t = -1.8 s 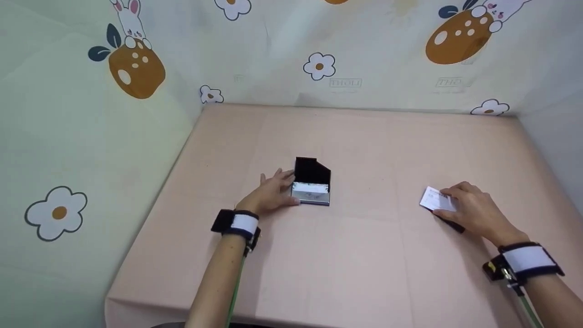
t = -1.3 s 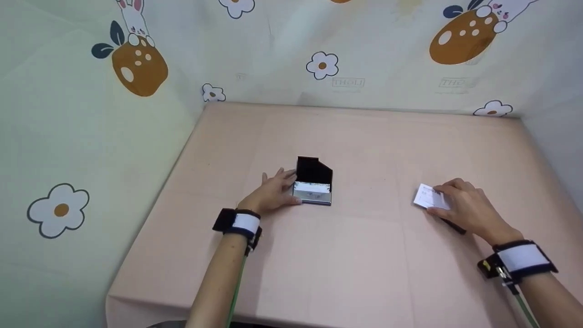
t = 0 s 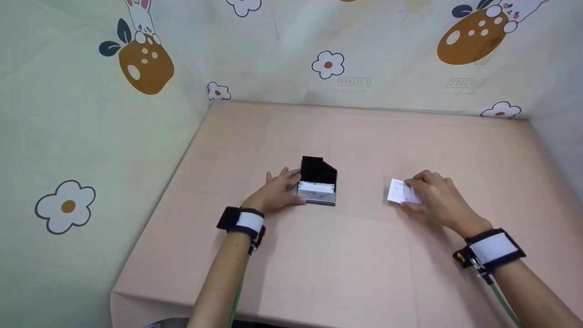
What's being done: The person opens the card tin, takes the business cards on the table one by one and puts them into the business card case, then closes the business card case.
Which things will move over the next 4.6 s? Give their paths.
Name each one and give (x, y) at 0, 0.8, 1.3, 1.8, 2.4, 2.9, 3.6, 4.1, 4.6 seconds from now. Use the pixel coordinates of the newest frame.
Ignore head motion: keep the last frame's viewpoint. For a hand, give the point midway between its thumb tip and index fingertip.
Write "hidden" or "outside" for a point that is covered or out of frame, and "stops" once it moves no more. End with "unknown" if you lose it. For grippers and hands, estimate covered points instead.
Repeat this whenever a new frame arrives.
white business card: (405, 192) (387, 190) (376, 189) (365, 187) (349, 187) (337, 184) (327, 181) (322, 178) (316, 179)
right hand: (401, 198) (381, 195) (371, 193) (359, 191) (343, 191) (331, 189) (321, 184) (317, 180) (309, 181)

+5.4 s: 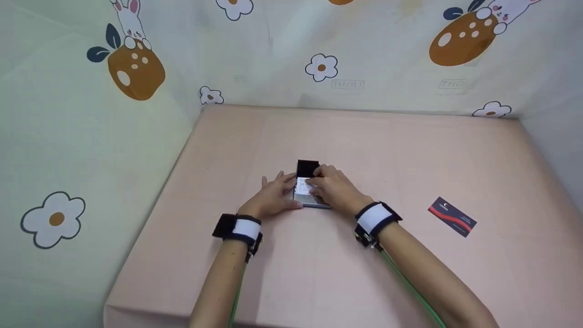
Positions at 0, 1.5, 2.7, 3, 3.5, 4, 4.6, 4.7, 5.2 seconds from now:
right hand: (305, 189) (306, 196) (340, 194) (351, 195) (371, 196) (396, 199) (422, 204) (427, 205) (445, 212)

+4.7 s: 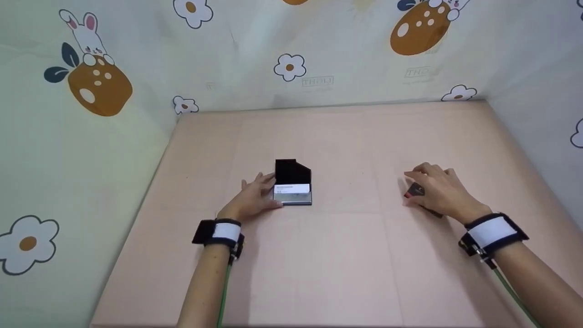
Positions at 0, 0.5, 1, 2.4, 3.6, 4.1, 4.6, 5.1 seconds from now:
dark business card with red stripe: (419, 194) (424, 198) (422, 198) (416, 194) (386, 187) (370, 183) (343, 181) (326, 178)
right hand: (402, 191) (420, 197) (422, 201) (418, 198) (391, 191) (373, 186) (348, 185) (332, 183)

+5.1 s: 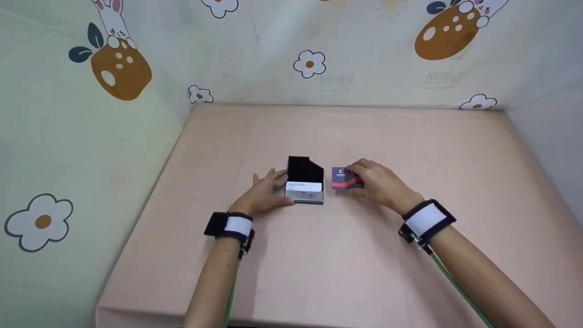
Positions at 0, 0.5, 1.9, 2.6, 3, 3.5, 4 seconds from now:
dark business card with red stripe: (348, 179) (329, 177) (302, 179) (302, 181) (302, 184) stops
right hand: (345, 184) (326, 182) (300, 182) (298, 185) (303, 187) (303, 192) (307, 189)

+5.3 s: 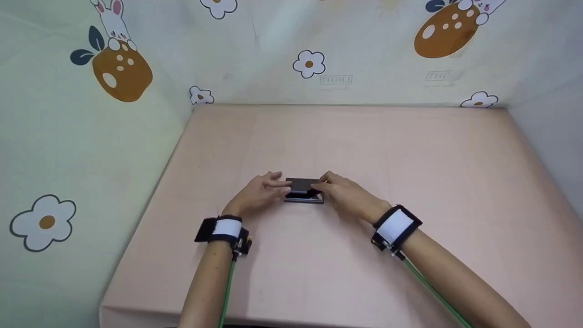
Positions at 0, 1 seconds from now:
right hand: (318, 192) (323, 204)

